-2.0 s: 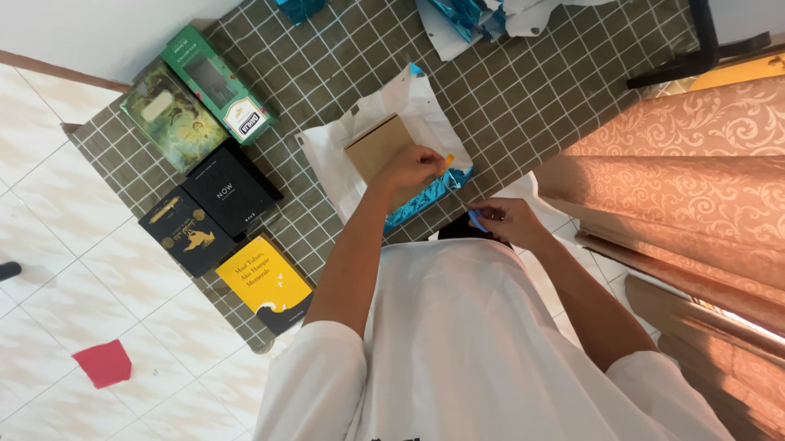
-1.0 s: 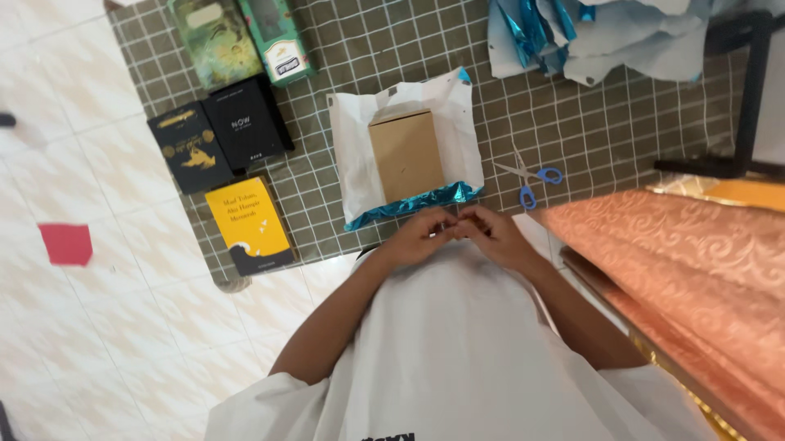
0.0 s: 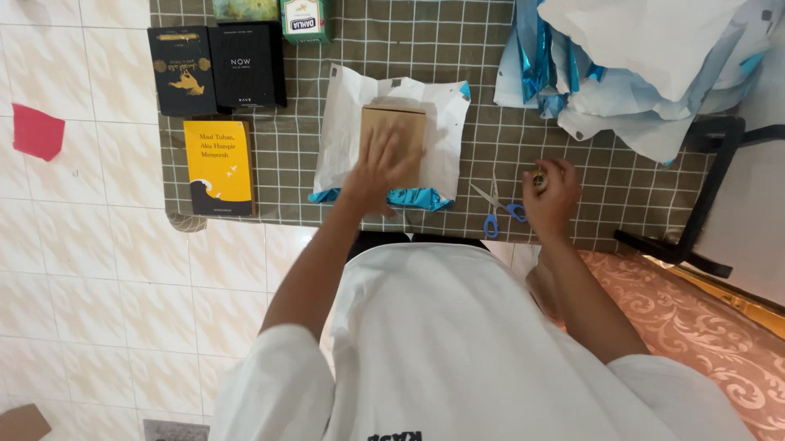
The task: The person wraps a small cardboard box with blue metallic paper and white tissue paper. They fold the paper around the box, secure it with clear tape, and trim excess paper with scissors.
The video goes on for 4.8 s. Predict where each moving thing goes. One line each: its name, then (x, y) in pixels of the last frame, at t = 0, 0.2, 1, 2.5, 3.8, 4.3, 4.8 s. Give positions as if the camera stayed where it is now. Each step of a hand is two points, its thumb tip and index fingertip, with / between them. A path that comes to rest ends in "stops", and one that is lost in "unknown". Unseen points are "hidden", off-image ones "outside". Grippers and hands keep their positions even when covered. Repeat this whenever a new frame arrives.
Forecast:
small brown cardboard box: (394, 146) (394, 146) (370, 138) (411, 148) (427, 146) (425, 149) (410, 163)
blue metallic wrapping sheet with white back: (392, 140) (393, 139) (384, 142) (419, 154) (424, 153) (427, 160) (420, 162)
left hand: (391, 214)/(418, 153) (410, 176)/(412, 110) (359, 123)/(341, 106) (387, 142)/(367, 112) (392, 150)/(372, 114) (390, 151)/(392, 137) (388, 162)/(398, 131)
right hand: (526, 174)/(537, 163) (512, 190)/(514, 189) (399, 189)/(419, 176) (436, 179)/(466, 154) (401, 178)/(404, 146) (396, 178)/(403, 138) (400, 116)/(410, 121)

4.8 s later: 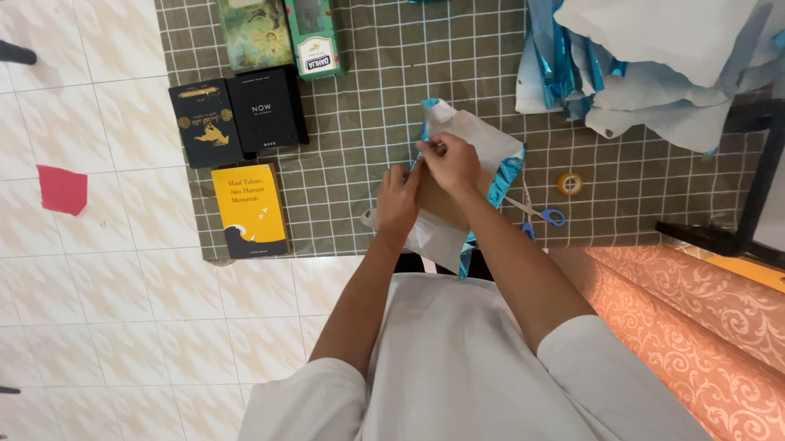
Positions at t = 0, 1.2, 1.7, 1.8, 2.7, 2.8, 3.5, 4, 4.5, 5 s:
small brown cardboard box: (442, 194) (438, 194) (439, 195) (438, 195) (445, 182) stops
yellow tape roll: (569, 184) (569, 184) (569, 184) (569, 184) (569, 184) (569, 184) (472, 149) (422, 163) (420, 158) (422, 150)
left hand: (412, 189)/(421, 159) (418, 212)/(410, 185) (440, 219)/(414, 181) (445, 215)/(419, 179) (436, 225)/(423, 176) (438, 221)/(425, 170) (437, 233)/(430, 177) (420, 195)/(413, 176) (419, 172)/(414, 156) (421, 173)/(421, 160)
right hand: (421, 145)/(431, 147) (433, 143)/(443, 139) (427, 148)/(437, 148) (428, 148)/(438, 148) (462, 188)/(466, 176) (523, 177)/(531, 169) (474, 174)/(478, 158) (433, 181)/(429, 164) (432, 177)/(430, 160) (431, 176)/(433, 152)

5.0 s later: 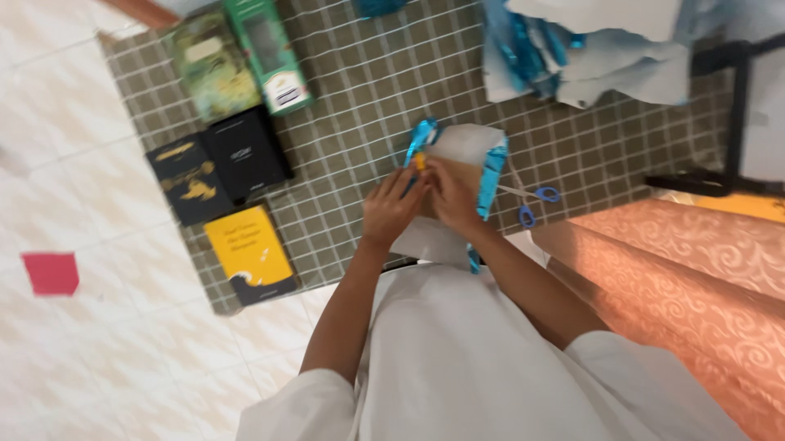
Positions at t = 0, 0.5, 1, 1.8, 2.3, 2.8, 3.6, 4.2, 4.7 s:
yellow tape roll: (420, 162) (445, 176) (493, 222) (432, 295) (458, 299) (624, 325) (618, 326) (520, 348) (470, 353)
left hand: (424, 186)/(422, 174) (430, 187)/(431, 168) (457, 208)/(467, 189) (418, 255)/(439, 246) (458, 275)/(473, 256) (557, 297)/(569, 283) (582, 319)/(583, 298) (506, 331)/(507, 315) (459, 332)/(466, 317)
right hand: (432, 184)/(429, 160) (429, 186)/(425, 171) (492, 225)/(482, 207) (447, 281)/(440, 265) (470, 290)/(461, 275) (628, 280)/(585, 285) (595, 249)/(552, 254) (536, 292)/(487, 272) (495, 314)/(466, 289)

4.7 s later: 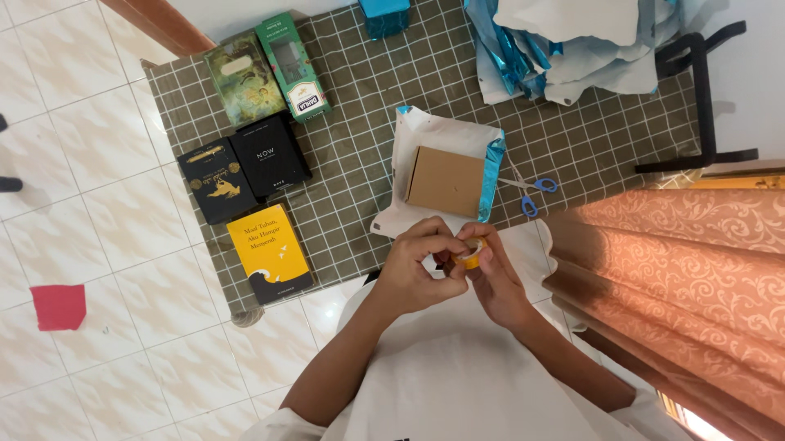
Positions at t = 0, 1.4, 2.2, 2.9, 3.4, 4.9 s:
yellow tape roll: (471, 255) (509, 237) (528, 227) (477, 263) (443, 274) (452, 261)
left hand: (460, 272)/(465, 254) (500, 255)/(504, 238) (523, 241)/(523, 228) (473, 277)/(468, 269) (439, 286)/(433, 283) (438, 272)/(441, 265)
right hand: (492, 248)/(463, 238) (533, 233)/(506, 225) (549, 214)/(516, 231) (495, 247)/(469, 273) (457, 257)/(439, 283) (457, 234)/(458, 267)

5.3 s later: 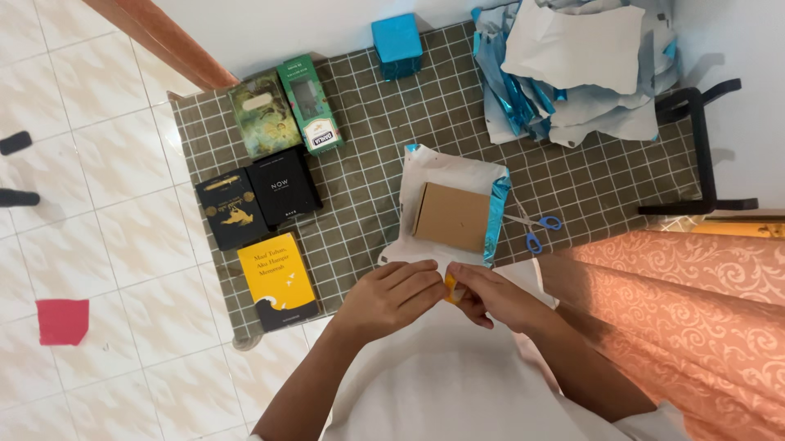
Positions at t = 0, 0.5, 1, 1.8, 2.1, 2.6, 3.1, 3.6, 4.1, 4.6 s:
blue metallic wrapping sheet with white back: (449, 212) (449, 212) (449, 212) (449, 212) (444, 223) (460, 221) (456, 225) (462, 229) (458, 226) (457, 217)
yellow tape roll: (451, 287) (436, 288) (443, 279) (484, 223) (460, 222) (462, 218) (466, 222) (467, 226) (466, 217) (465, 133)
left hand: (430, 293)/(439, 287) (423, 290)/(421, 281) (427, 272)/(425, 266) (412, 214)/(388, 198) (405, 216)/(385, 202) (436, 233)/(424, 207) (429, 197)/(407, 184) (440, 218)/(434, 188) (450, 225)/(438, 201) (454, 220)/(430, 193)
right hand: (455, 262)/(463, 294) (444, 272)/(434, 260) (438, 281)/(435, 272) (476, 225)/(477, 221) (454, 213)/(451, 216) (457, 208)/(455, 212) (461, 212)/(458, 216) (463, 217)/(459, 220) (466, 204)/(460, 208) (454, 163)/(461, 124)

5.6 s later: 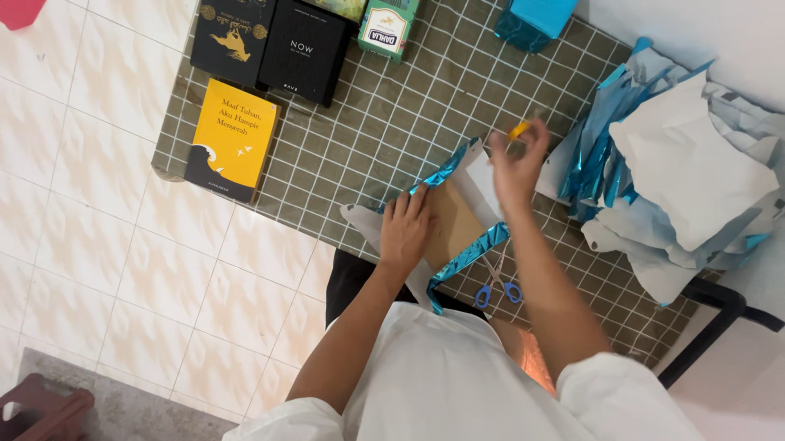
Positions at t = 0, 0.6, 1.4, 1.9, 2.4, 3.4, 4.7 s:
yellow tape roll: (519, 131) (492, 160) (506, 150) (435, 182) (435, 183) (435, 185) (429, 186)
left hand: (435, 219)/(426, 195) (430, 222)/(416, 192) (420, 231)/(412, 201) (421, 232)/(414, 209) (424, 233)/(414, 217) (426, 237)/(410, 214) (424, 238)/(413, 204)
right hand: (494, 139)/(535, 120) (457, 171)/(505, 154) (478, 157)/(524, 142) (421, 191)/(419, 185) (428, 194)/(429, 189) stops

